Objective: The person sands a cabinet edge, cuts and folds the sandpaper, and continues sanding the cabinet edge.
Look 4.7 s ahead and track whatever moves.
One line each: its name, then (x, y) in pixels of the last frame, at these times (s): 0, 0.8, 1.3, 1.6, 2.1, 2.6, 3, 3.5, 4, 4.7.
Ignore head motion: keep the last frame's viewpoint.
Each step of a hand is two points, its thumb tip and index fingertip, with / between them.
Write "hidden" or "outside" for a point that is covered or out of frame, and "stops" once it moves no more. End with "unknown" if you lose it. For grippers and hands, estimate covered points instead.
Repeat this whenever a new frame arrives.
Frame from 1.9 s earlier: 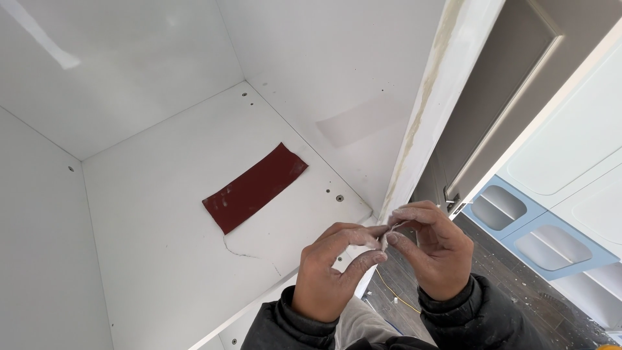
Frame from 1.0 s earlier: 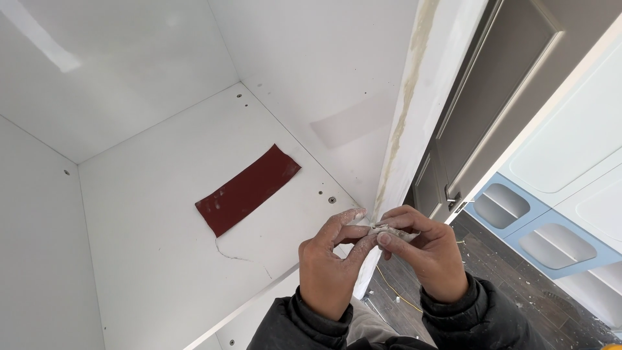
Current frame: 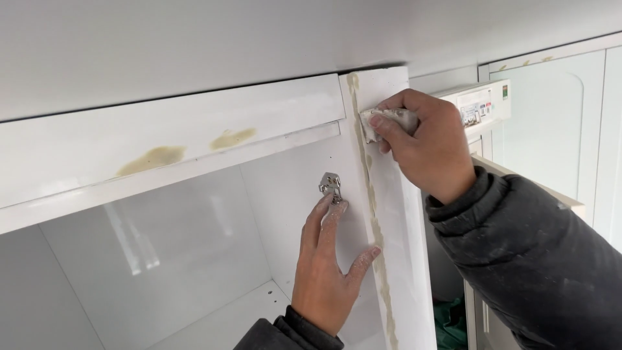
worn whitish folded sandpaper: (387, 121) (374, 117) (378, 130) (382, 145) (376, 148) (373, 132) (380, 152) (378, 148) (382, 129) (381, 144)
left hand: (374, 246)/(344, 204) (367, 248)/(336, 202) (366, 250)/(337, 202) (368, 253)/(338, 204) (366, 258)/(338, 210) (369, 264)/(341, 214) (374, 266)/(345, 214) (370, 267)/(343, 217) stops
right hand: (377, 119)/(380, 122) (350, 113)/(361, 113) (351, 127)/(365, 124) (353, 138)/(366, 134) (351, 144)/(363, 138) (349, 133)/(364, 137) (353, 142)/(372, 155) (351, 141)/(371, 155) (354, 128)/(377, 144) (353, 138)/(377, 157)

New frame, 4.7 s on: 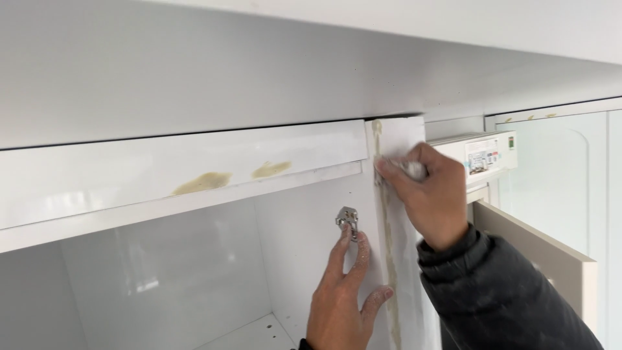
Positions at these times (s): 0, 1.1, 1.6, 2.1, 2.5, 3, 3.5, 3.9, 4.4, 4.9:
worn whitish folded sandpaper: (404, 169) (408, 194) (410, 157) (411, 195) (410, 198) (416, 155) (422, 195) (417, 180) (423, 151) (432, 231)
left hand: (391, 286)/(368, 235) (392, 285)/(371, 235) (393, 284)/(371, 235) (393, 283)/(373, 234) (394, 284)/(372, 236) (377, 281)/(378, 242) (349, 295)/(381, 240) (348, 301)/(382, 239) stops
right hand: (380, 163)/(401, 181) (383, 179)/(411, 201) (384, 156)/(409, 174) (388, 180)/(414, 201) (386, 183)/(411, 203) (392, 152)/(420, 173) (399, 183)/(420, 202) (393, 163)/(420, 187) (398, 147)/(424, 170) (408, 217)/(433, 238)

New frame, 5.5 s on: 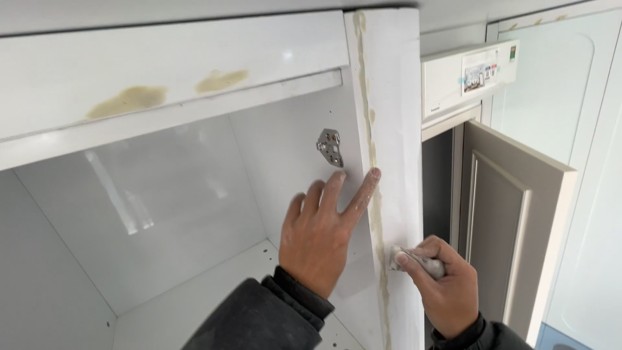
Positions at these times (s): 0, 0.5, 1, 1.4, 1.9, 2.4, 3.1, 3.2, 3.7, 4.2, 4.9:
worn whitish folded sandpaper: (420, 262) (445, 326) (444, 332) (444, 325) (420, 349) outside (413, 288) (409, 246) (383, 205) (405, 207) (388, 210)
left hand: (326, 209)/(374, 171) (334, 176)/(377, 150) (326, 128)/(375, 101) (338, 209)/(387, 178) outside/(400, 338) outside/(385, 336) (377, 310)/(361, 290) (360, 285)/(346, 263) (354, 265)/(343, 240) (355, 272)/(345, 247) (359, 277)/(347, 249)
right hand: (401, 256)/(414, 266) (434, 316)/(442, 329) (432, 312)/(443, 323) (442, 323)/(441, 331) outside/(420, 344) outside (402, 289)/(398, 285) (393, 244)/(391, 241) (363, 195)/(374, 193) (381, 192)/(388, 189) (373, 194)/(375, 193)

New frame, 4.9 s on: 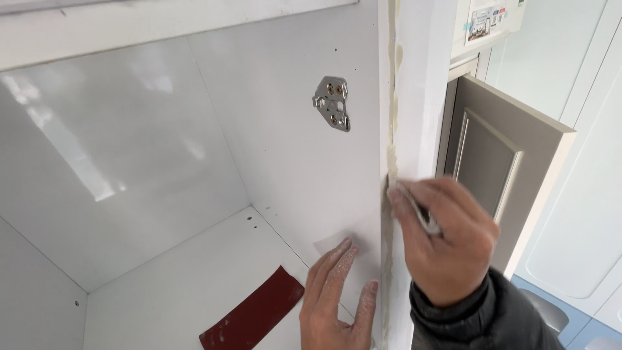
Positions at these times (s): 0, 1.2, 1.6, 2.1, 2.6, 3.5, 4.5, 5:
worn whitish folded sandpaper: (416, 207) (413, 237) (418, 228) (411, 227) (409, 247) (417, 221) (411, 212) (490, 326)
left hand: (371, 279)/(357, 246) (375, 285)/(368, 239) (358, 283)/(373, 244) (343, 286)/(372, 238) (341, 289)/(372, 237) (341, 288)/(370, 238) (358, 282)/(370, 238) (396, 281)/(367, 232)
right hand: (396, 185)/(398, 184) (390, 213)/(396, 208) (393, 212)/(398, 208) (389, 208)/(395, 206) (386, 223)/(393, 215) (394, 193)/(400, 192) (389, 191)/(396, 190) (472, 316)/(471, 313)

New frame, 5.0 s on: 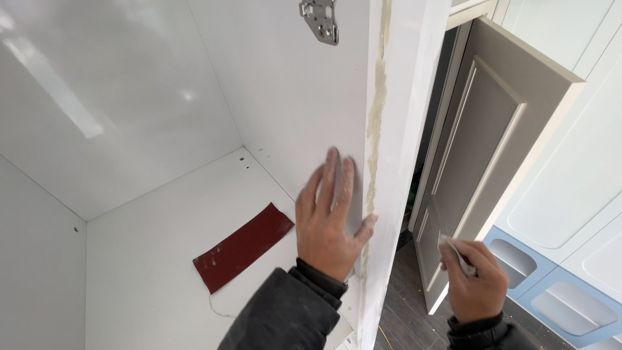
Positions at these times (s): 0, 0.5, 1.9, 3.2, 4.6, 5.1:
worn whitish folded sandpaper: (458, 256) (470, 296) (465, 339) hidden hidden hidden
dark red sandpaper sheet: (243, 248) (243, 248) (253, 242) (290, 298) (268, 295) (274, 309)
left hand: (374, 212)/(347, 161) (377, 205)/(336, 155) (243, 258)/(221, 231) (249, 292)/(232, 265) (276, 298)/(273, 303) (270, 281)/(270, 293)
right hand: (443, 247)/(443, 245) (454, 285)/(453, 284) (455, 339)/(470, 325) (280, 263)/(273, 271) (281, 291)/(295, 298) (279, 292)/(291, 294)

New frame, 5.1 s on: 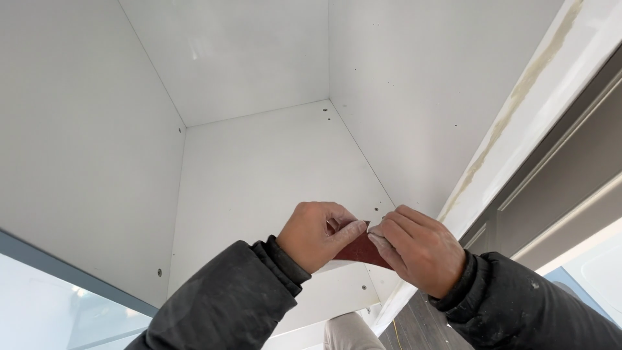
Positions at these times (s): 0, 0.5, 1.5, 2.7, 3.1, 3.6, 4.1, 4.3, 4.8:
dark red sandpaper sheet: (358, 249) (265, 163) (314, 214) stops
small red sandpaper piece with printed backing: hidden (366, 288) (411, 248) (472, 270) (500, 252) (621, 115) (516, 117) (538, 108) (523, 105)
left hand: (362, 222)/(357, 234) (255, 139)/(255, 158) (416, 250)/(402, 219) (470, 244)/(463, 232) (520, 221)/(519, 209) (475, 174)/(469, 158) (462, 196)/(456, 174) (461, 200)/(455, 181) (456, 201)/(453, 179)
right hand: (372, 234)/(381, 240) (372, 263)/(374, 256) (420, 221)/(412, 217) (484, 245)/(472, 238) (514, 230)/(505, 221) (581, 108)/(603, 110) (503, 131)/(511, 121) (523, 122)/(531, 112) (504, 133)/(522, 111)

